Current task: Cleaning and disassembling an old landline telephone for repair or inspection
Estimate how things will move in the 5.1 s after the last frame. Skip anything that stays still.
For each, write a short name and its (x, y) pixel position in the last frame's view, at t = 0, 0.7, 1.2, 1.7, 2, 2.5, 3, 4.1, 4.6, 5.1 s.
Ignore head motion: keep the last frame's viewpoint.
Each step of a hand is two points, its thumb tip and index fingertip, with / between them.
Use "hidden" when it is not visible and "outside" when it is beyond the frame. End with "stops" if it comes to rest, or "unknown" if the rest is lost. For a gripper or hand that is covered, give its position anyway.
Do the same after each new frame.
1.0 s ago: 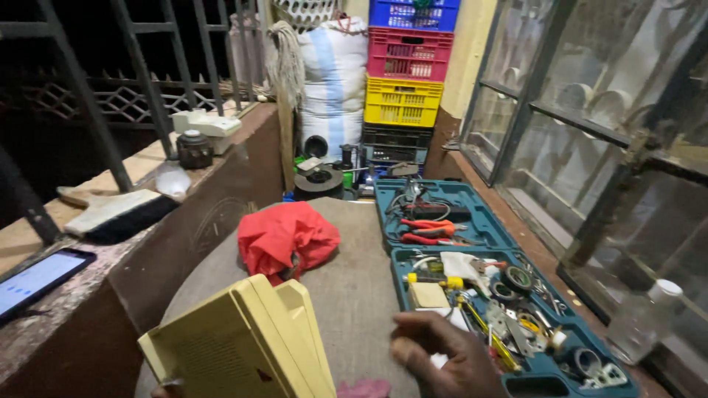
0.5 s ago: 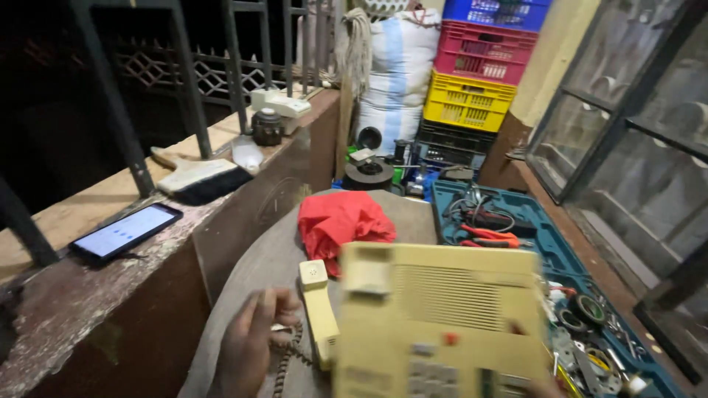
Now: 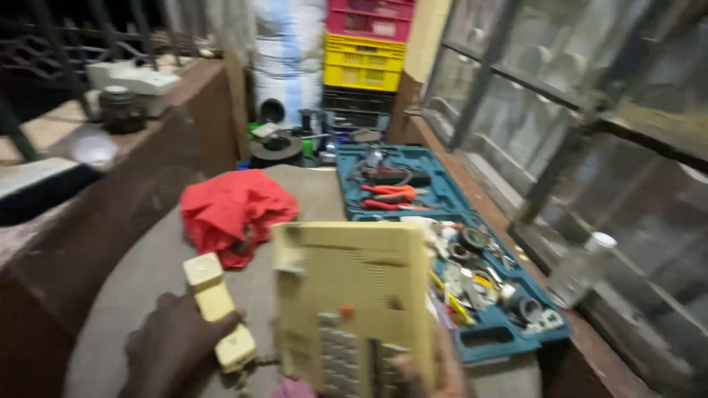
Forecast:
cream telephone base with keypad: (354, 315) (326, 293) (270, 304) (279, 301) stops
cream telephone handset with coiled cord: (218, 311) (161, 334) (95, 356) (133, 369) (173, 393) outside outside outside (215, 384) (226, 377)
pink cloth: (294, 389) (294, 389) (294, 389) (294, 389) (294, 389) (294, 389) outside outside (349, 290) (306, 215)
left hand: (244, 315)/(201, 305) (169, 319)/(159, 315) (108, 338)/(123, 318) (133, 343)/(161, 312) (178, 372)/(211, 360) (128, 393)/(164, 358) (132, 388)/(165, 350) outside/(209, 377) (225, 387)/(221, 361) (237, 390)/(225, 365)
right hand: (401, 355)/(426, 318) (377, 305)/(382, 281) (327, 292)/(303, 297) (314, 310)/(325, 307) outside/(213, 368) outside (304, 391)/(291, 393) outside/(327, 390) (347, 278)/(357, 271) (294, 192)/(318, 167)

